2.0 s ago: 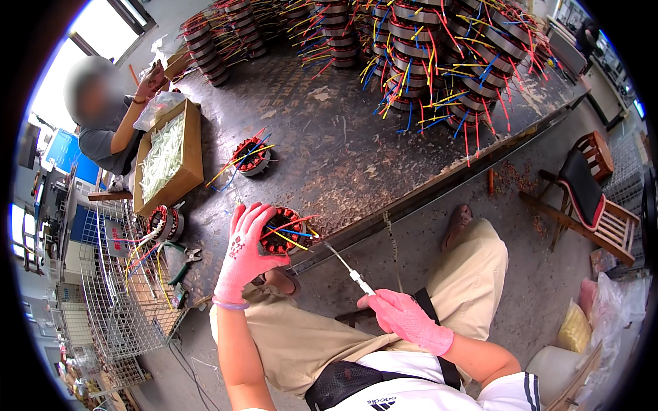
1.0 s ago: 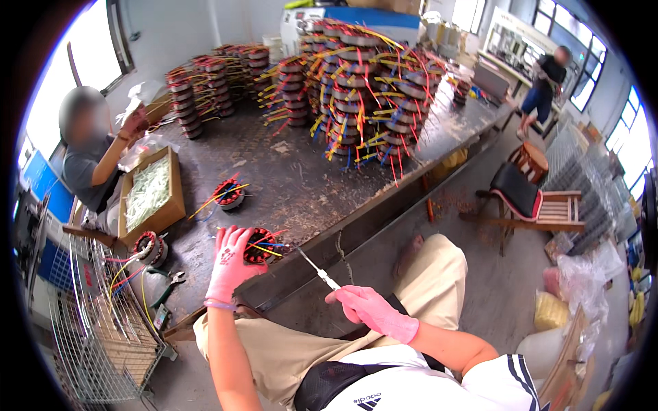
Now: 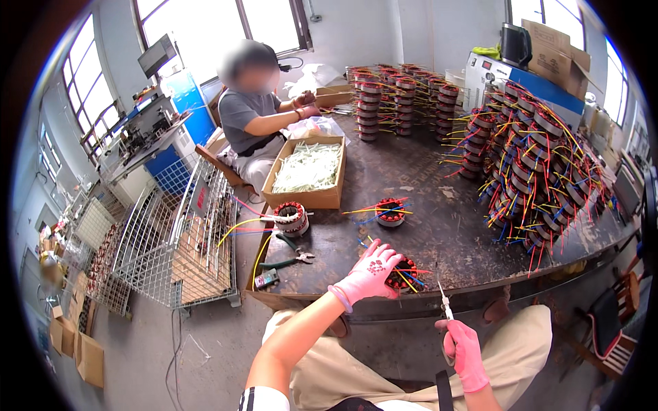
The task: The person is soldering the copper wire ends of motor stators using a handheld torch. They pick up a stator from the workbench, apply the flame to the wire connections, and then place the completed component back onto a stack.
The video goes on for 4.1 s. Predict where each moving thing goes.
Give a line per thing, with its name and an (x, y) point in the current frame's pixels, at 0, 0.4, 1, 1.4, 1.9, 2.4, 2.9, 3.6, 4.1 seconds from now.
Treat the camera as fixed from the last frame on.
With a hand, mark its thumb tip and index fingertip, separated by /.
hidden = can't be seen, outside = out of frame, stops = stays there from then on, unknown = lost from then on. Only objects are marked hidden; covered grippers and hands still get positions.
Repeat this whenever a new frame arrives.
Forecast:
handheld gas torch: (448, 310) (456, 317) (452, 322) (446, 329) (443, 330) stops
left hand: (394, 296)/(401, 256) (394, 295)/(400, 255) (391, 297)/(401, 255) (384, 297)/(400, 256) stops
right hand: (452, 322)/(437, 328) (461, 328)/(445, 334) (457, 334)/(443, 339) (451, 341)/(438, 343) (448, 341)/(434, 346) stops

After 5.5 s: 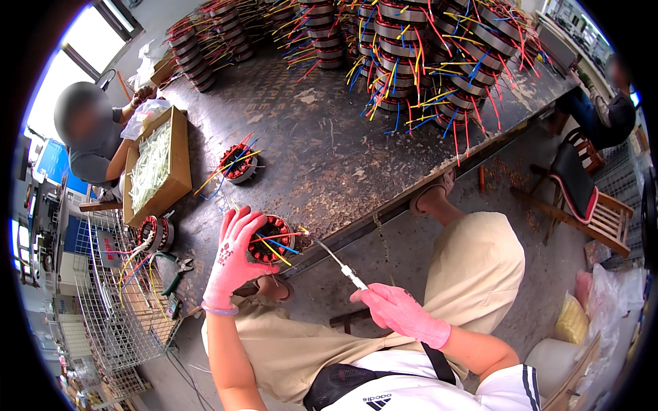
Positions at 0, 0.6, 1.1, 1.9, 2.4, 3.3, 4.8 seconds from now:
handheld gas torch: (354, 278) (353, 278) (353, 278) (386, 269) (427, 252) (421, 253) (503, 250)
motor stator with colored leads: (268, 240) hidden hidden (264, 245) (235, 212) (232, 156) (226, 157)
right hand: (363, 295)/(354, 305) (363, 295)/(353, 304) (363, 293)/(352, 301) (397, 288)/(383, 295) (436, 269)/(417, 276) (431, 269)/(412, 276) (511, 272)/(483, 271)

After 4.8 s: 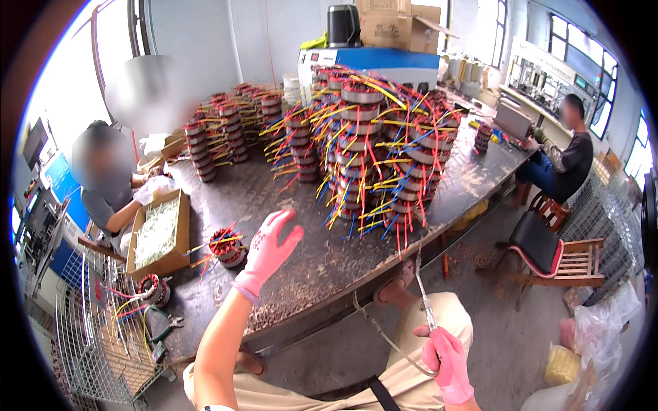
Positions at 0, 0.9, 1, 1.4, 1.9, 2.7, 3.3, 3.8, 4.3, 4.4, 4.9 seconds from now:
handheld gas torch: (430, 314) (479, 284) (475, 287) (362, 326) (347, 335) (339, 341) (321, 358) stops
motor stator with colored leads: (362, 94) (327, 105) (307, 151) (252, 310) (244, 303) stops
left hand: (299, 233)/(292, 214) (330, 125)/(327, 106) (300, 186)/(301, 165) (245, 328)/(249, 314) (262, 321)/(238, 282) (272, 314)/(241, 282) (258, 327)/(242, 286) stops
right hand: (438, 329)/(417, 333) (486, 301)/(465, 302) (481, 303)/(460, 305) (372, 335)/(363, 349) (354, 344)/(349, 359) (346, 350)/(347, 365) (329, 369)/(323, 377) (325, 368)/(319, 375) stops

